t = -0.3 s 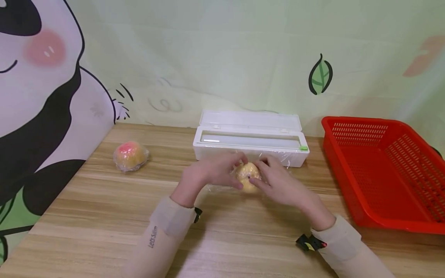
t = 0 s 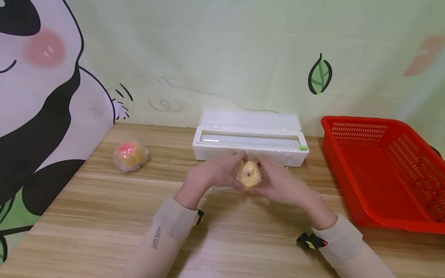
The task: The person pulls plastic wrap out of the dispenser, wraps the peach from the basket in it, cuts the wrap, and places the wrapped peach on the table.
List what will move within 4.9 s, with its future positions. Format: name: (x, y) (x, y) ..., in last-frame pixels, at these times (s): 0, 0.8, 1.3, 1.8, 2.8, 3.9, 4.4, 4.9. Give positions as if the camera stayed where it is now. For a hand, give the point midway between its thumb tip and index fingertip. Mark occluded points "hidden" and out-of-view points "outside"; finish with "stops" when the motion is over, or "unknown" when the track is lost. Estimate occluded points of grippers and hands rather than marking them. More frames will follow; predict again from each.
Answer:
yellow and pink peach: (250, 175) (249, 171) (250, 164) (246, 162) (247, 158) (248, 152) (246, 141) (249, 135)
clear plastic wrap sheet: (250, 172) (255, 171) (253, 164) (248, 161) (243, 158) (244, 152) (245, 144) (247, 138)
left hand: (242, 174) (241, 171) (243, 159) (241, 155) (195, 143) (200, 141) stops
right hand: (247, 173) (259, 172) (254, 164) (243, 166) (240, 157) (237, 153) (237, 144) (239, 139)

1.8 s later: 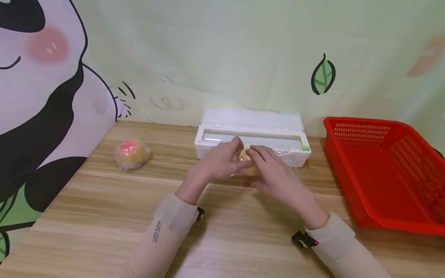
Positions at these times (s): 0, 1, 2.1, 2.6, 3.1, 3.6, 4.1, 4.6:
yellow and pink peach: (248, 161) (249, 158) (250, 152) (249, 140) (252, 134) (255, 154) (252, 177) (250, 179)
clear plastic wrap sheet: (250, 161) (245, 157) (246, 152) (247, 143) (250, 137) (248, 154) (246, 173) (247, 174)
left hand: (243, 154) (197, 142) (202, 140) (200, 139) (203, 140) (202, 141) (204, 140) (233, 152)
right hand: (245, 165) (242, 156) (239, 152) (239, 143) (242, 138) (246, 151) (242, 175) (241, 177)

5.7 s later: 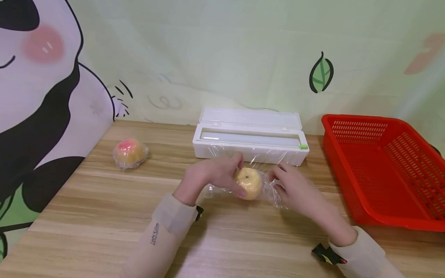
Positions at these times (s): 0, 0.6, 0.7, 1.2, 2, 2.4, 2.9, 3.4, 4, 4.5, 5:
clear plastic wrap sheet: (250, 177) (256, 183) (257, 183) (274, 182) stops
left hand: (239, 179) (242, 182) (243, 182) (255, 164) (286, 146) (293, 147) (292, 148) (291, 149) (291, 148) (287, 149) (274, 147)
right hand: (266, 180) (271, 168) (277, 163) (284, 156) (285, 160) (285, 161) stops

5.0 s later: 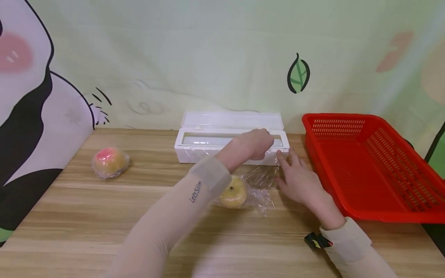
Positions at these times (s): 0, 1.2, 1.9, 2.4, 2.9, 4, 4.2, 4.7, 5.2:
clear plastic wrap sheet: (240, 185) (240, 185) (240, 185) (240, 185) (240, 185) (232, 184) (231, 185) (228, 186) (226, 191)
left hand: (257, 149) (210, 145) (201, 146) (182, 147) (201, 141) (232, 187) stops
right hand: (270, 163) (270, 164) (271, 164) (271, 163) (271, 162) (268, 157) (261, 160) (245, 175) (239, 188)

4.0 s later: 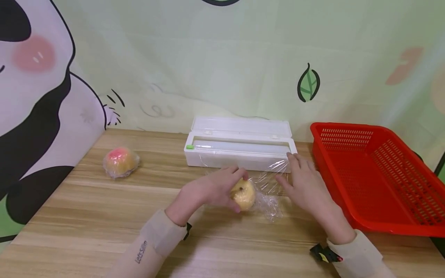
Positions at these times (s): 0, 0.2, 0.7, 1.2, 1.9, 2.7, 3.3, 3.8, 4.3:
yellow and pink peach: (242, 195) (242, 195) (243, 194) (243, 198) (244, 201) (245, 201) (244, 201) (245, 201) (252, 191)
clear plastic wrap sheet: (247, 189) (247, 190) (245, 191) (241, 196) (239, 202) (239, 202) (238, 202) (240, 201) (250, 191)
left hand: (239, 192) (239, 191) (239, 189) (240, 188) (241, 187) (240, 190) (241, 187) (243, 181) (238, 181)
right hand: (276, 164) (269, 167) (253, 181) (247, 194) (244, 195) (244, 189) (244, 198) (244, 196) (249, 189)

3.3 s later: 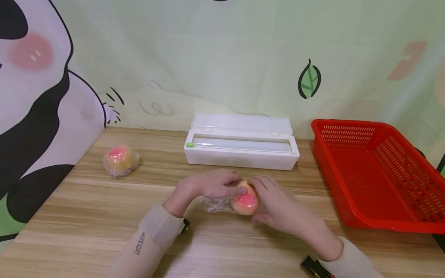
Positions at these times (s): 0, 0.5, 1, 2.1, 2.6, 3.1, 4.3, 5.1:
yellow and pink peach: (245, 198) (246, 198) (252, 188) (253, 176) (252, 175) (251, 173) (249, 159) (253, 162)
clear plastic wrap sheet: (238, 200) (240, 199) (251, 188) (253, 176) (252, 175) (251, 173) (251, 159) (255, 162)
left hand: (241, 185) (243, 179) (238, 178) (239, 161) (241, 159) (246, 166) (243, 153) (247, 155)
right hand: (245, 196) (244, 193) (249, 186) (251, 176) (250, 175) (249, 175) (261, 163) (259, 162)

